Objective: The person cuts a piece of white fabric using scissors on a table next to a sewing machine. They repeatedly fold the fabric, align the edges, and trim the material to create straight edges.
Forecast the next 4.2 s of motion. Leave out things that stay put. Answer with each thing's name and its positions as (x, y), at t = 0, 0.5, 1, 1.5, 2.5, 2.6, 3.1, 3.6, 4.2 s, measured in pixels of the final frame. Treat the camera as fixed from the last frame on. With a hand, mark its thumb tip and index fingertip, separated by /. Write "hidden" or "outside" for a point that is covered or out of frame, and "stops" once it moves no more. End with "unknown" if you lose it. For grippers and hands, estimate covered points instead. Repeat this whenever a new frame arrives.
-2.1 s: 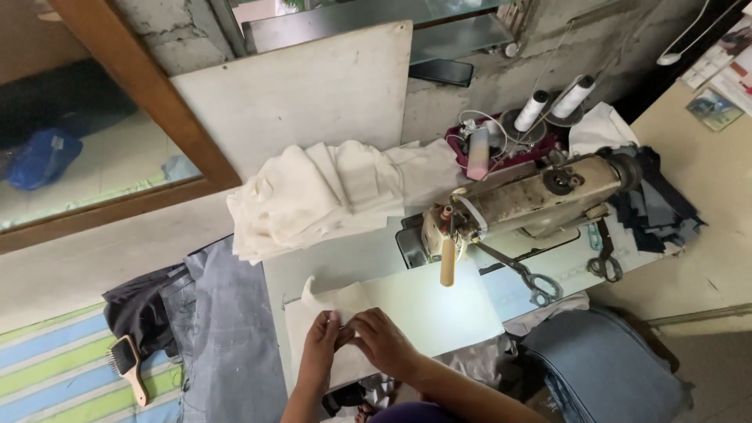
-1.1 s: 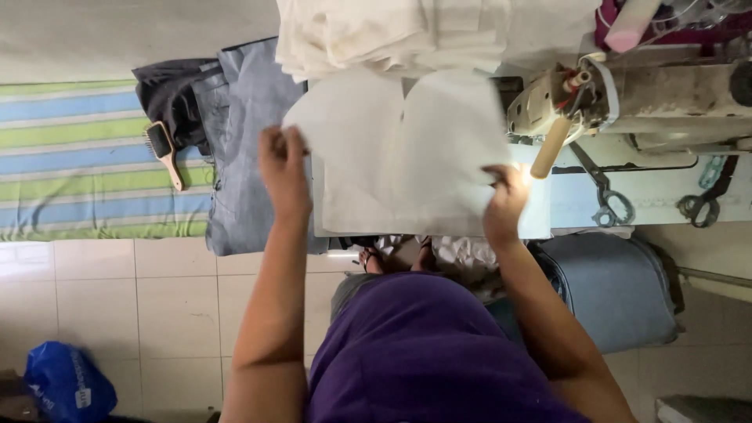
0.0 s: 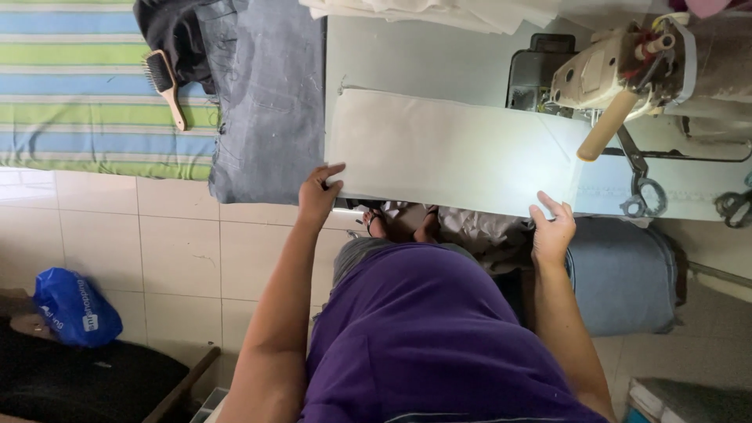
white fabric piece: (452, 153) (444, 156) (444, 154) (441, 157) (423, 149) (423, 149) (431, 149) stops
large metal scissors: (637, 172) (637, 172) (637, 172) (631, 165) (512, 277) (503, 269) (512, 249) (507, 254) (507, 252)
left hand: (341, 183)/(343, 166) (389, 140)/(383, 111) (380, 143)/(373, 113) (394, 150)/(404, 120) (503, 195)/(520, 201) (511, 194)/(525, 204) (510, 180)/(532, 181) (516, 207)/(515, 160) (512, 215)/(513, 163)
right hand: (529, 206)/(540, 191) (533, 179)/(536, 165) (441, 150)/(437, 142) (628, 194)/(643, 179) (496, 309)/(501, 309) (484, 305)/(496, 305) (491, 279)/(496, 286) (486, 285)/(494, 293) (484, 279)/(492, 289)

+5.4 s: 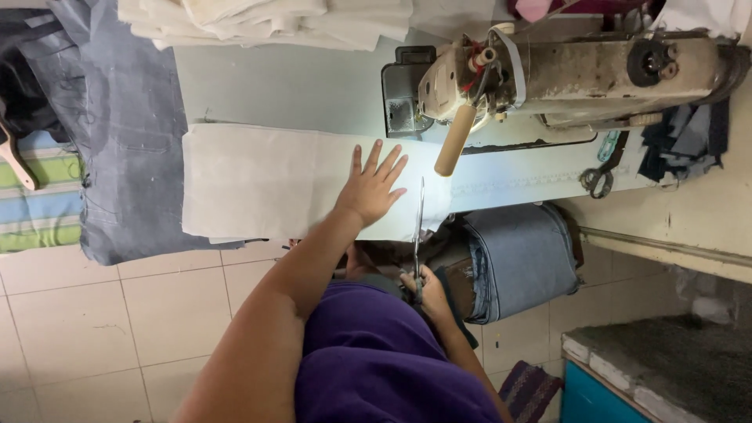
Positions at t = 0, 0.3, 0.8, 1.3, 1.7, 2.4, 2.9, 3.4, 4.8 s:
white fabric piece: (315, 184) (315, 189) (311, 195) (306, 194) (286, 160) (342, 118) (334, 162) (315, 170) (311, 146)
large metal scissors: (417, 244) (419, 234) (420, 234) (419, 232) (443, 234) (363, 252) (439, 238) (437, 237) (413, 204)
left hand: (407, 188)/(407, 159) (411, 201)/(410, 169) (410, 214)/(409, 181) (405, 220)/(406, 185) (391, 185)/(391, 149) (298, 127)/(345, 128) (253, 198)/(217, 175) (298, 185)/(286, 150) (354, 169)/(362, 143)
right hand: (401, 275)/(409, 279) (403, 258)/(409, 269) (408, 249)/(410, 259) (404, 250)/(408, 262) (422, 257)/(425, 266) (346, 244)/(357, 242) (424, 239)/(428, 248) (422, 258)/(434, 271) (398, 239)/(417, 245)

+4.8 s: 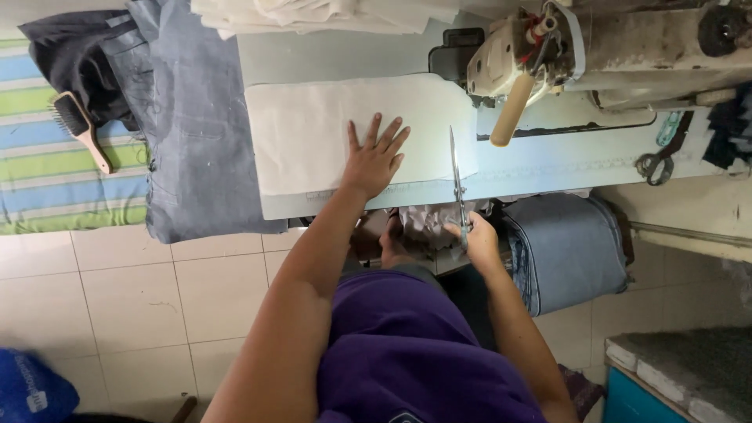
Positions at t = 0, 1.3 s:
large metal scissors: (458, 192) (440, 228)
left hand: (402, 156)/(410, 130) (417, 173)/(412, 134)
right hand: (442, 226)/(461, 233) (426, 261)/(438, 269)

